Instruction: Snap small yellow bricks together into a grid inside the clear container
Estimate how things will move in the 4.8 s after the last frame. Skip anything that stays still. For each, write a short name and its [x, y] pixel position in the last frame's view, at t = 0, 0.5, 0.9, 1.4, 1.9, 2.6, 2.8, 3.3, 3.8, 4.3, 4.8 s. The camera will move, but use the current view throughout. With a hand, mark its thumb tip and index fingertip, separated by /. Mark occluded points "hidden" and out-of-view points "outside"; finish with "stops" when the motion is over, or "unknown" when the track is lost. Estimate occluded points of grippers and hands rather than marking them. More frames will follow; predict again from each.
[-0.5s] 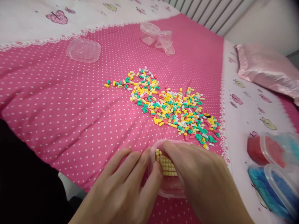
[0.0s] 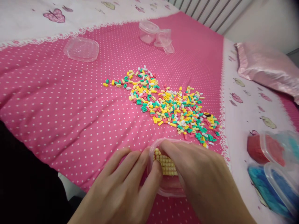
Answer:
clear plastic container: [170, 169] [170, 170] [179, 168] [174, 167] [172, 168] [174, 168] [175, 168] [175, 169] [176, 168] [168, 166] [167, 167]
yellow brick grid: [167, 165] [167, 165] [173, 164] [169, 165] [168, 166] [170, 166] [171, 166] [172, 167] [172, 166] [165, 163] [165, 162]
left hand: [151, 180]/[160, 159] [150, 182]/[160, 163] [150, 180]/[162, 159] [155, 180]/[164, 149] [152, 165]/[154, 156] [152, 163]/[159, 157] [154, 163]/[159, 159] [152, 163]/[156, 165] [161, 196]/[164, 149] [147, 171]/[152, 141] [145, 168]/[153, 144]
right hand: [178, 157]/[160, 156] [176, 156]/[160, 156] [208, 150]/[191, 146] [180, 158]/[165, 155] [177, 158]/[168, 163] [175, 156]/[167, 162] [177, 158]/[173, 168] [180, 154]/[171, 161] [203, 121]/[195, 118] [196, 120]/[192, 118] [194, 122]/[190, 119]

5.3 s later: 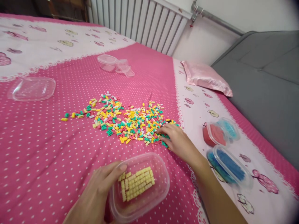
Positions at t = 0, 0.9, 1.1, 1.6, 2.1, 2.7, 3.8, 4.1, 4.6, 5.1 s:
yellow brick grid: [137, 184] [138, 186] [138, 185] [138, 186] [135, 189] [135, 191] [138, 184] [139, 183] [137, 186] [137, 188]
small pale yellow brick: hidden [160, 137] [159, 136] [142, 171] hidden hidden hidden hidden hidden hidden
left hand: [121, 198]/[121, 168] [128, 205]/[128, 172] [125, 202]/[128, 171] [128, 203]/[130, 171] [131, 202]/[133, 172] [134, 201]/[134, 172] unknown
right hand: [160, 137]/[157, 135] [161, 138]/[159, 138] [160, 136]/[159, 137] [151, 171]/[139, 169] [144, 176]/[141, 177] [139, 173]/[137, 177] [163, 133]/[160, 133] [159, 137]/[159, 137] [150, 170]/[143, 171] [145, 172]/[143, 182]

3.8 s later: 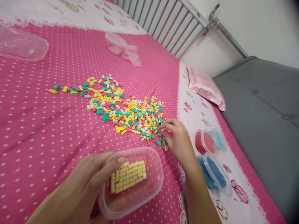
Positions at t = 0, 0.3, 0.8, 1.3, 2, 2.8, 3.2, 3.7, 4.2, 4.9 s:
clear plastic container: [132, 184] [133, 183] [132, 183] [130, 186] [129, 185] [132, 183] [135, 180] stops
yellow brick grid: [128, 179] [129, 178] [127, 181] [126, 183] [126, 183] [127, 181] [131, 177] [134, 177] stops
right hand: [160, 131]/[156, 130] [155, 134]/[155, 134] [143, 165]/[135, 166] [137, 167]/[132, 177] [139, 170]/[134, 179] [139, 170]/[126, 170] [162, 162]/[142, 162] [149, 166]/[134, 163] [153, 165]/[137, 162] [146, 164]/[135, 164]

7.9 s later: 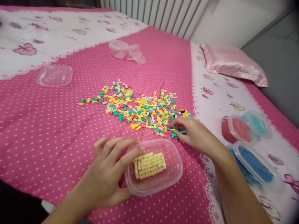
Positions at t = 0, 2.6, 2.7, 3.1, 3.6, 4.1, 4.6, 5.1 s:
clear plastic container: [154, 167] hidden hidden hidden [139, 153] [139, 158] [137, 157] [135, 157]
yellow brick grid: [149, 166] hidden hidden hidden [140, 156] [139, 158] [138, 156] [135, 156]

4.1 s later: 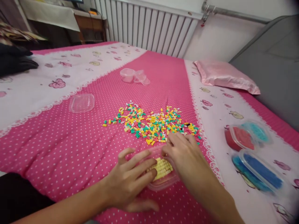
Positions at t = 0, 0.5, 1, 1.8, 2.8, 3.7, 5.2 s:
clear plastic container: [162, 169] [159, 168] [158, 167] [157, 167] [157, 164] [155, 160] [157, 156]
yellow brick grid: [162, 168] [160, 167] [158, 167] [157, 166] [157, 163] [155, 159] [158, 158]
left hand: [163, 211]/[156, 175] [162, 219]/[158, 180] [162, 211]/[165, 173] [161, 211]/[167, 174] [160, 209]/[165, 175] [163, 214]/[161, 180] [156, 190]/[157, 156]
right hand: [163, 154]/[165, 158] [163, 153]/[164, 156] [160, 153]/[160, 154] [161, 152]/[161, 155] [162, 148]/[161, 153] [159, 147]/[158, 149] [169, 145]/[161, 145]

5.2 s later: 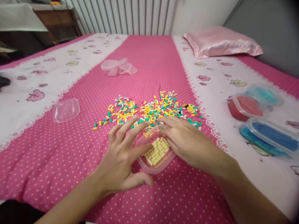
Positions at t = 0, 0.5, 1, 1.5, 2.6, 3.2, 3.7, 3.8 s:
clear plastic container: [156, 150] [159, 149] [160, 148] [161, 150] stops
yellow brick grid: [156, 151] [160, 150] [161, 149] stops
left hand: [158, 189]/[155, 149] [161, 176]/[157, 149] [162, 149]/[161, 138] [169, 148]/[165, 138] [169, 150]/[165, 136] [172, 152]/[162, 140] unknown
right hand: [167, 134]/[159, 136] [166, 134]/[161, 138] [170, 132]/[164, 134] [169, 132]/[167, 136] [174, 136]/[170, 139] [177, 139]/[171, 141] stops

